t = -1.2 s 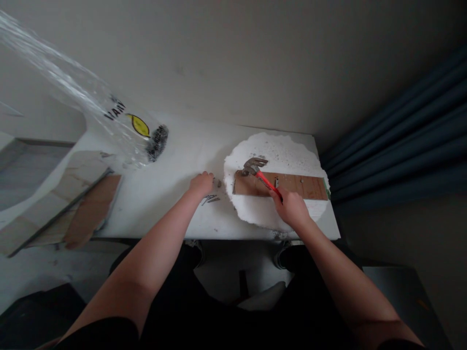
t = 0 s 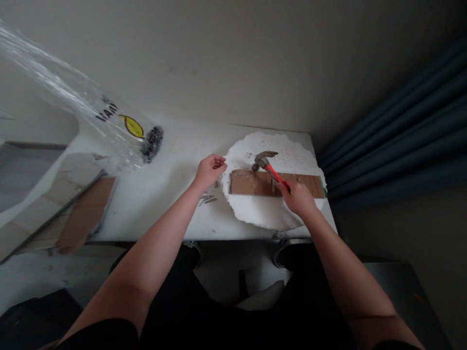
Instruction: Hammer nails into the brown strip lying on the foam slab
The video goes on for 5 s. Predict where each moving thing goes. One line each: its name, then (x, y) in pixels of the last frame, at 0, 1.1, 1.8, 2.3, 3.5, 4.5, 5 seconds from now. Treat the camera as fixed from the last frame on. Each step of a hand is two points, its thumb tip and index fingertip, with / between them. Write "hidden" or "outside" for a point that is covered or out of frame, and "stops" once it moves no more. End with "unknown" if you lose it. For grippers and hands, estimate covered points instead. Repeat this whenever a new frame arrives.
small metal nail: (223, 162) (245, 171) stops
left hand: (226, 165)/(224, 162) (246, 173)/(247, 172) (246, 173)/(247, 172) (246, 174)/(248, 173) (246, 175)/(245, 175) stops

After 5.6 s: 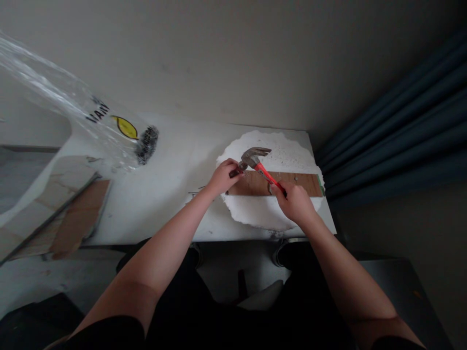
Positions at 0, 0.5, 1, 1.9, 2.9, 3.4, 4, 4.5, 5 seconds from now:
small metal nail: hidden hidden hidden hidden hidden (203, 184) (234, 169) (243, 171) (244, 171)
left hand: (242, 175)/(240, 174) (233, 173)/(238, 167) (231, 174)/(238, 168) (214, 163)/(217, 157) (198, 195)/(202, 194) (202, 188)/(202, 186) (238, 170)/(239, 169) (246, 172)/(246, 171) (246, 173)/(246, 171)

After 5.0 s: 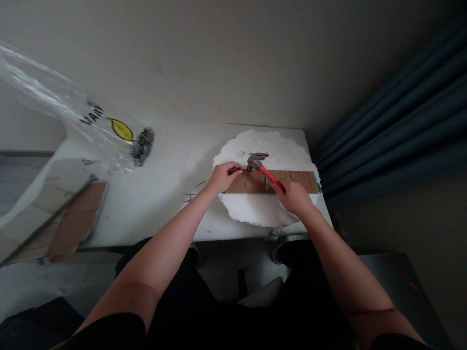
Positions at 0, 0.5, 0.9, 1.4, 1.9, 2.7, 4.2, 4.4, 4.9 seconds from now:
left hand: (242, 172)/(243, 170) (242, 172)/(244, 171) (242, 173)/(242, 170) (242, 174)/(238, 163) (242, 174)/(238, 163) (242, 174)/(238, 163) (241, 176)/(239, 163) (240, 176)/(239, 161) (232, 171)/(235, 159)

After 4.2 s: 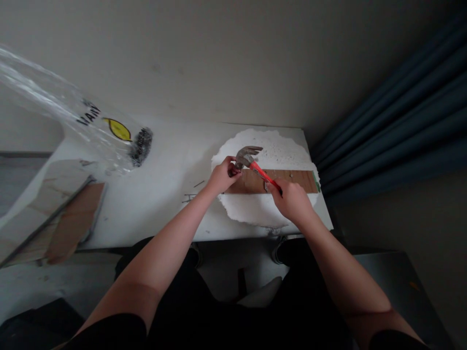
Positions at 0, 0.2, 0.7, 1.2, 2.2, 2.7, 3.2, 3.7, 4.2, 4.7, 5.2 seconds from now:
claw hammer with red and black handle: (266, 177) (265, 178) (269, 177) (263, 181) (265, 179) (263, 181) (267, 179) (279, 177) stops
small metal nail: hidden hidden hidden hidden hidden hidden hidden (201, 183) (231, 166) (240, 169) (241, 169)
left hand: (241, 175)/(239, 162) (239, 176)/(238, 161) (231, 171)/(234, 159) (234, 172)/(235, 161) (228, 173)/(231, 161) (207, 170)/(208, 160) (201, 188)/(199, 186) (199, 184)/(200, 183) (232, 167)/(232, 166) (243, 171)/(243, 171) (243, 171)/(243, 171)
right hand: (270, 185)/(273, 191) (271, 185)/(274, 191) (271, 186)/(275, 190) (270, 189)/(274, 193) (267, 188)/(271, 193) (268, 190)/(272, 194) (271, 187)/(275, 193) (277, 186)/(283, 189) stops

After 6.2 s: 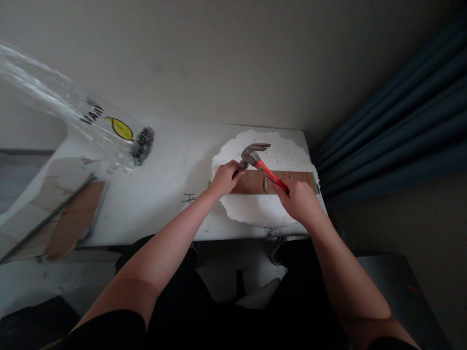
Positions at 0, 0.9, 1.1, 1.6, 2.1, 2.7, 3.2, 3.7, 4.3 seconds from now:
left hand: (242, 173)/(241, 173) (241, 173)/(242, 173) (241, 173)/(242, 173) (241, 173)/(242, 173) (241, 173)/(241, 174) (241, 175)/(241, 174) (232, 173)/(237, 163) stops

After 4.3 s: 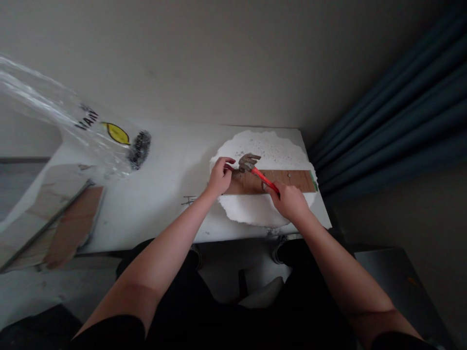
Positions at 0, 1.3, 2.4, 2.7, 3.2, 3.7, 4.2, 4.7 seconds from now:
claw hammer with red and black handle: (266, 181) (287, 176) stops
left hand: (227, 172)/(234, 164) (212, 174)/(214, 167) (212, 173)/(213, 166) (212, 173)/(213, 166) (212, 173)/(214, 165) (219, 170)/(219, 166) (240, 190)/(238, 169) (243, 189)/(237, 165)
right hand: (268, 189)/(271, 190) (285, 180)/(289, 177) (286, 174)/(292, 176) (284, 176)/(288, 177) (278, 171)/(285, 174) (272, 169)/(274, 171) (244, 180)/(241, 180) (243, 176)/(240, 177)

